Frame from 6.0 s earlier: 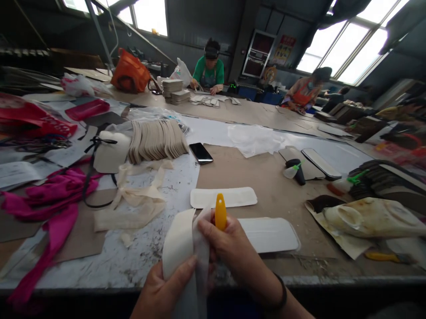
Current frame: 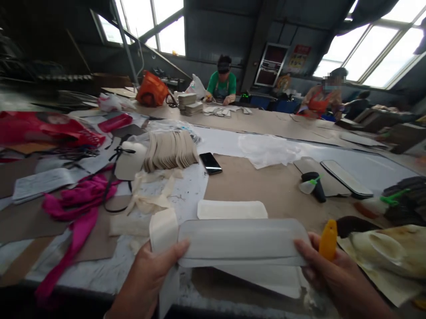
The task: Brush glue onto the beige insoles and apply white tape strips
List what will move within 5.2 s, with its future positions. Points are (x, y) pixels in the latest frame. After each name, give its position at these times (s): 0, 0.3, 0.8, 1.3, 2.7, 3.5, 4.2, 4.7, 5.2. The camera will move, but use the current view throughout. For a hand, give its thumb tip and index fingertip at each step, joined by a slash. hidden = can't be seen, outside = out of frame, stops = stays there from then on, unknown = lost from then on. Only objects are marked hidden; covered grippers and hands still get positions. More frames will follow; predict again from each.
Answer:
yellow-handled glue brush: (326, 248) (319, 244) (312, 249) (313, 246) (347, 268) (260, 253) (332, 276) (313, 295) (259, 273)
bunch of white tape strips: (165, 244) (165, 251) (167, 243) (169, 237) (195, 227) (198, 230) (196, 233) hidden hidden
pale rounded insole: (243, 243) (241, 244) (219, 250) (222, 251) (236, 215) stops
pale rounded insole: (263, 278) (263, 278) (263, 278) (263, 278) (253, 252) stops
white tape strip: (243, 240) (241, 242) (219, 248) (222, 249) (236, 215) stops
right hand: (295, 236)/(306, 257) (291, 239)/(297, 256) (282, 238)/(288, 254) (286, 235)/(290, 252) (320, 253)/(322, 270) (246, 239)/(249, 251) (319, 262)/(319, 266) (298, 276)/(290, 268) (254, 267)/(251, 267)

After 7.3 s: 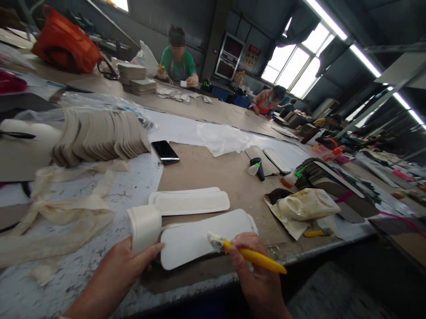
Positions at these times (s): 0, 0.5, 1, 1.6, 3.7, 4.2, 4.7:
yellow-handled glue brush: (246, 253) (179, 240) (226, 241) (208, 219) (242, 223) (259, 223) (270, 235)
bunch of white tape strips: (146, 230) (131, 256) (123, 283) (140, 246) hidden hidden (136, 244)
white tape strip: hidden (153, 240) (202, 238) (200, 239) (201, 242) (202, 243) (207, 242)
left hand: (166, 238)/(153, 255) (161, 265)/(158, 281) (152, 274)/(156, 278) (164, 251)/(160, 250) unknown
right hand: (237, 244)/(232, 248) (148, 241)/(165, 247) (198, 231)/(202, 233) (196, 232)/(205, 237) (245, 227)/(246, 228) (257, 225)/(255, 226) (250, 227)/(253, 236)

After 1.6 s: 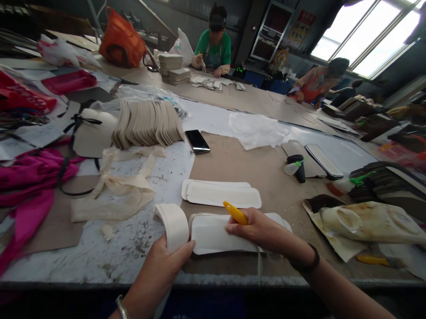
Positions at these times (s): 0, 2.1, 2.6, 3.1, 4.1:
yellow-handled glue brush: (240, 217) (275, 228) (297, 233) (314, 251) (305, 265)
bunch of white tape strips: (174, 229) hidden hidden (172, 226) (149, 234)
pale rounded insole: (233, 234) (234, 237) (234, 239) (242, 244) (233, 247)
white tape strip: (230, 236) (228, 236) (229, 238) (237, 240) (231, 245)
right hand: (227, 228)/(235, 235) (279, 232)/(280, 234) (294, 233)/(290, 234) (288, 236)/(289, 246) (280, 249)/(286, 270)

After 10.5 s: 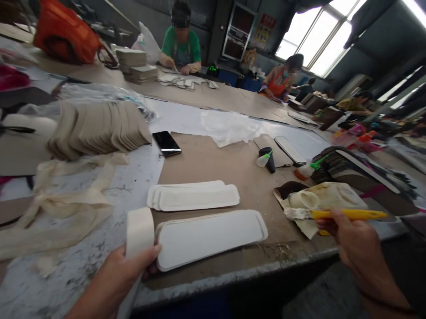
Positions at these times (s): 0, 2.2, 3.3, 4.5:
yellow-handled glue brush: hidden (211, 277) (166, 246) (178, 247)
bunch of white tape strips: (140, 237) hidden (100, 264) (113, 275)

